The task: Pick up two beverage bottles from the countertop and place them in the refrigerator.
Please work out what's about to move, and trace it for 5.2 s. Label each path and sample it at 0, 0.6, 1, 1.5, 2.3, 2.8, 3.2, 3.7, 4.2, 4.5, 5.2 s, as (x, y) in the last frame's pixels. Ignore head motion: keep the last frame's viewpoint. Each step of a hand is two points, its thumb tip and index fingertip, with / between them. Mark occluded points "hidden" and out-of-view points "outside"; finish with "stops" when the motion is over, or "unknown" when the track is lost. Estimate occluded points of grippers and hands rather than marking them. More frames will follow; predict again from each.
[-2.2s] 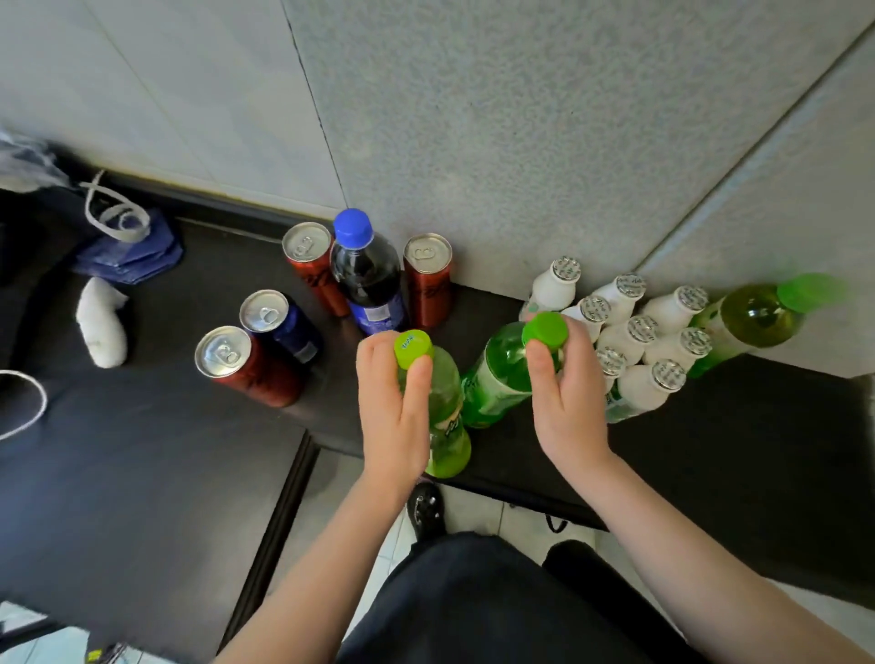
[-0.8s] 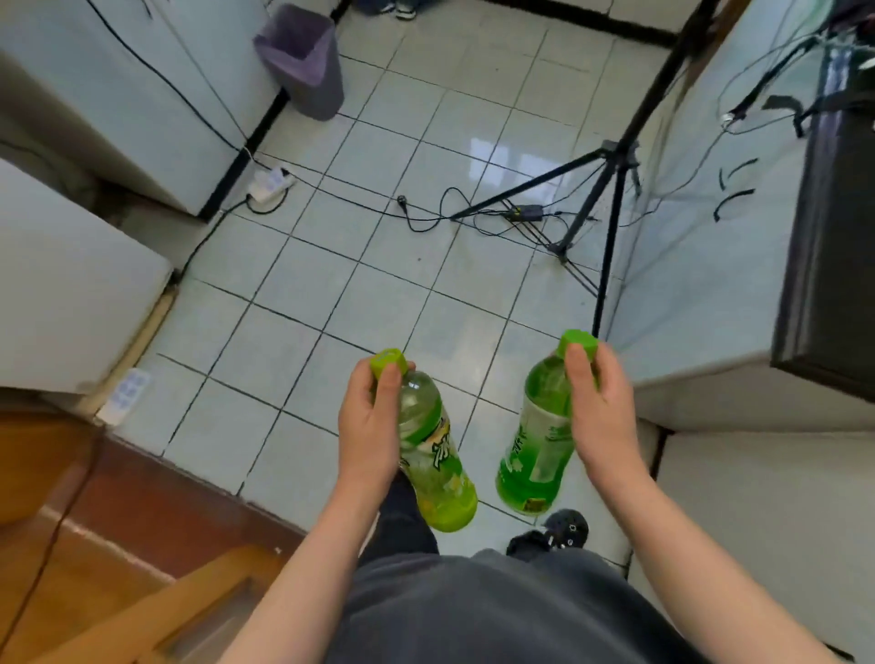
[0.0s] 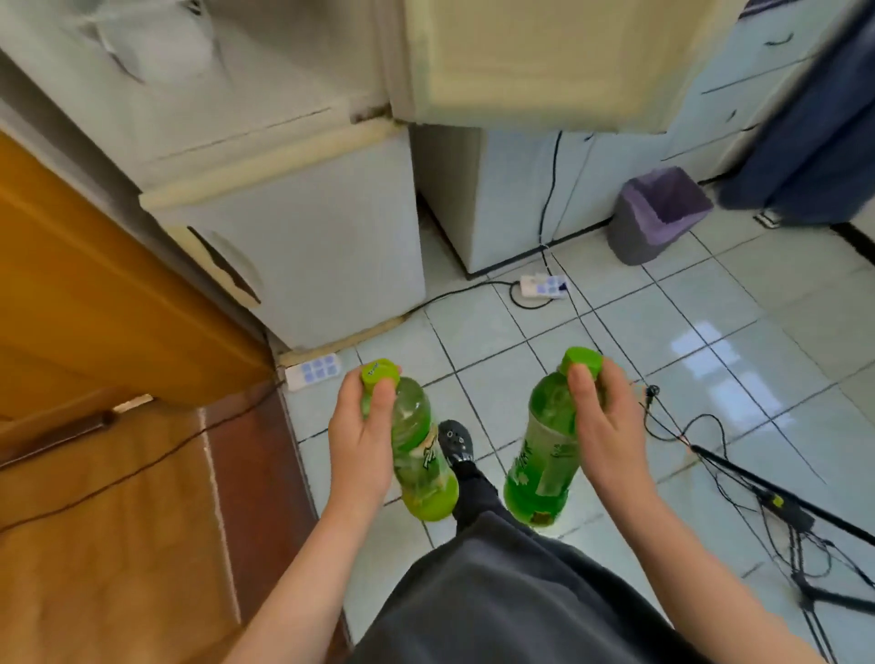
Sprite bottle with lime cap: (416, 446) (187, 146) outside outside outside outside outside outside hidden hidden hidden
bright green bottle with green cap and pale label: (550, 445) (288, 119) outside outside outside outside outside outside hidden hidden hidden
left hand: (385, 379)/(398, 368) (151, 141)/(170, 141) outside outside outside outside outside (186, 37)/outside (289, 276)/(284, 283) (308, 302)/(301, 301) (502, 593)/(490, 580)
right hand: (567, 364)/(558, 376) (289, 62)/(283, 72) outside outside outside outside outside (267, 36)/(260, 21) (398, 296)/(410, 304) (420, 398)/(427, 404) outside

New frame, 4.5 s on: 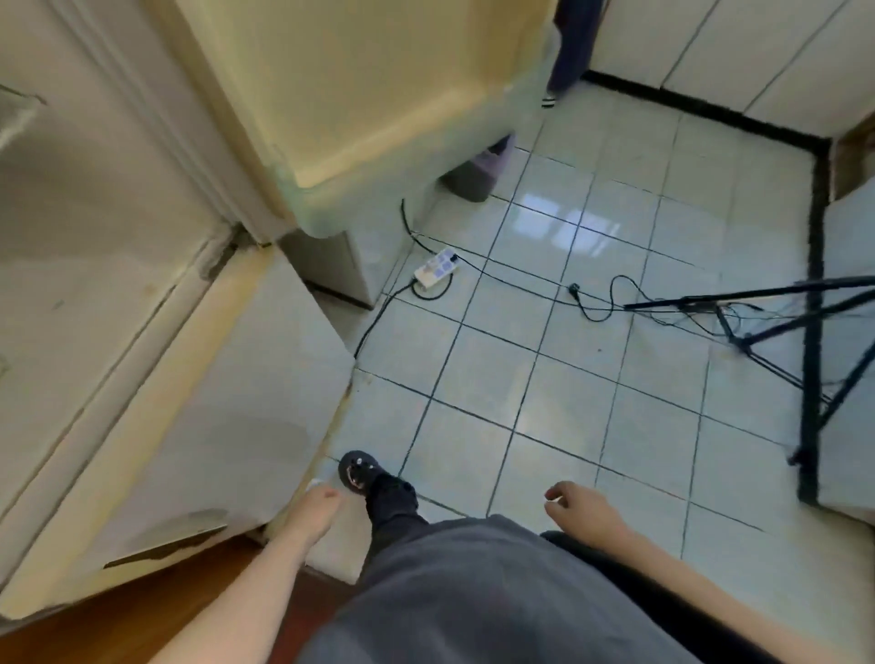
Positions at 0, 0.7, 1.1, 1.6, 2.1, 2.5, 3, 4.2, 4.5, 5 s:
left hand: (336, 501)/(336, 511) (745, 592)/(726, 591) outside outside outside outside outside outside outside outside
right hand: (547, 502)/(545, 496) outside outside outside outside unknown

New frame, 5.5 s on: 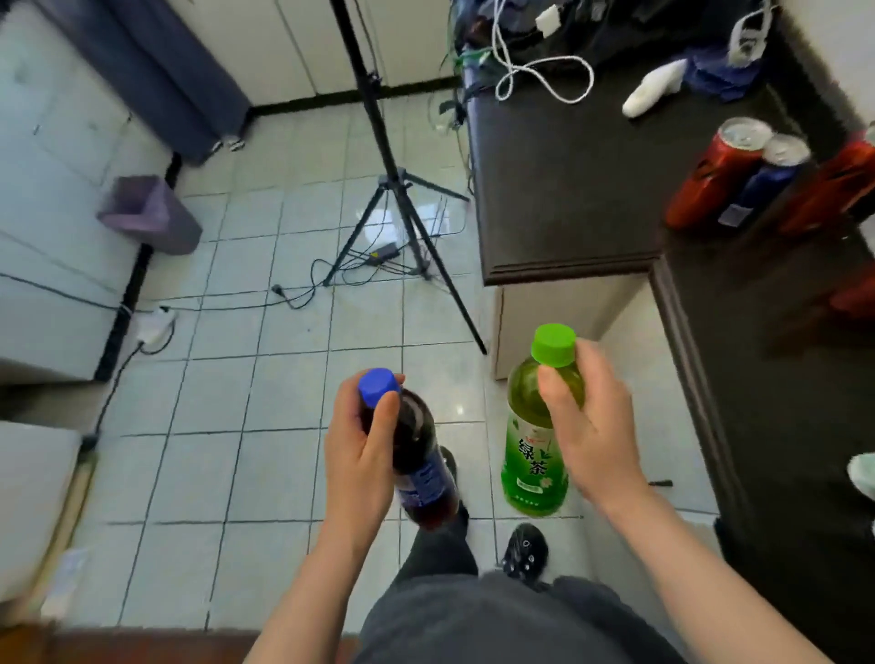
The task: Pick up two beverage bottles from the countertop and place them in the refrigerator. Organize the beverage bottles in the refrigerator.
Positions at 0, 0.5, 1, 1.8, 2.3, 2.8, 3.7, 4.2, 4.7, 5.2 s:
Pepsi bottle with blue cap: (416, 455) (130, 531) outside outside outside outside outside outside outside outside
green tea bottle with green cap: (540, 427) (181, 454) outside outside outside outside outside outside outside outside
left hand: (392, 394)/(398, 377) (22, 509)/(41, 493) outside outside outside outside outside outside outside outside
right hand: (538, 367)/(526, 358) (104, 412)/(130, 406) outside outside outside outside outside outside outside outside

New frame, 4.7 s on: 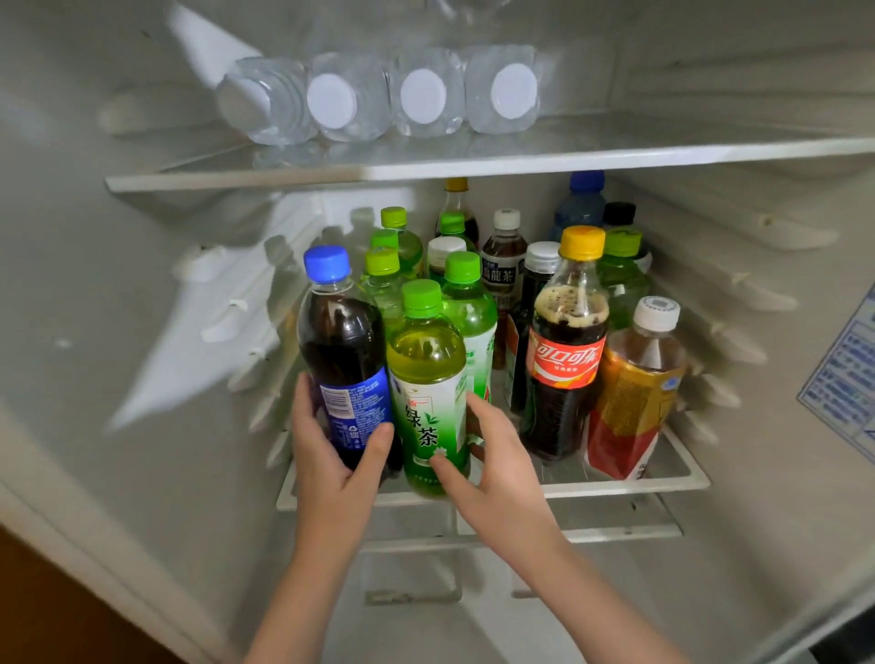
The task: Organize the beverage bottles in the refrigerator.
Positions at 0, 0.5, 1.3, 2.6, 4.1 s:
Pepsi bottle with blue cap: (346, 367) (338, 345) (338, 345) (338, 345) (338, 308)
Coca-Cola bottle with yellow cap and red label: (566, 349) (566, 349) (550, 360) (530, 357) (530, 357)
left hand: (387, 427)/(318, 363) (460, 349)/(451, 311) (576, 277)/(585, 236) (492, 224)/(491, 230) (345, 216)/(334, 204)
right hand: (430, 458)/(452, 383) (634, 357)/(647, 316) (625, 357)/(654, 304) (627, 354)/(662, 302) (499, 221)/(505, 219)

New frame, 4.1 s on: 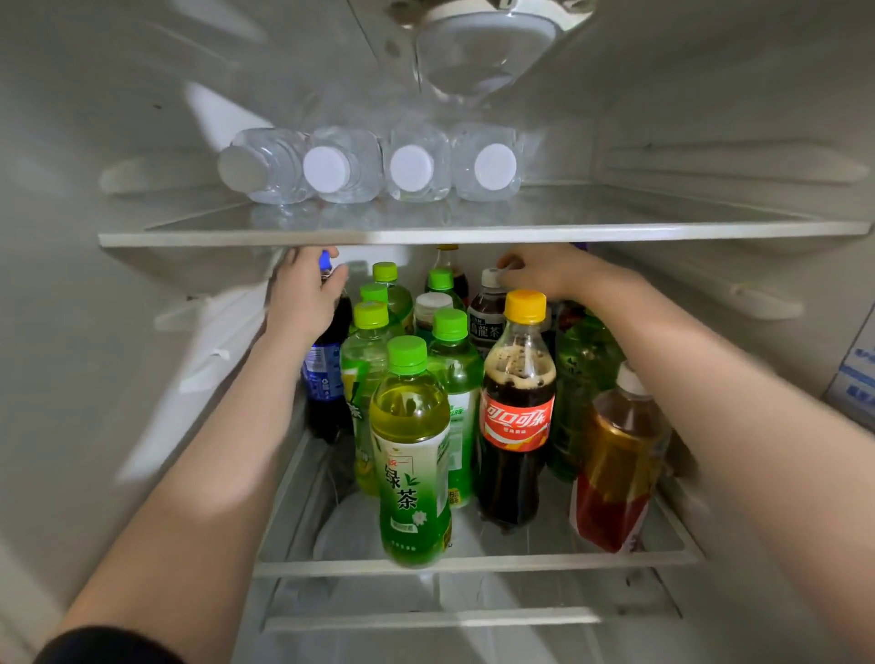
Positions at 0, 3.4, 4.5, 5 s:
Pepsi bottle with blue cap: (325, 356) (498, 269) hidden hidden
dark cola bottle with yellow cap: (448, 267) (533, 283) hidden hidden
right hand: (487, 277)/(494, 275) (523, 266)/(529, 264) (497, 275)/(498, 247) (489, 275)/(490, 262)

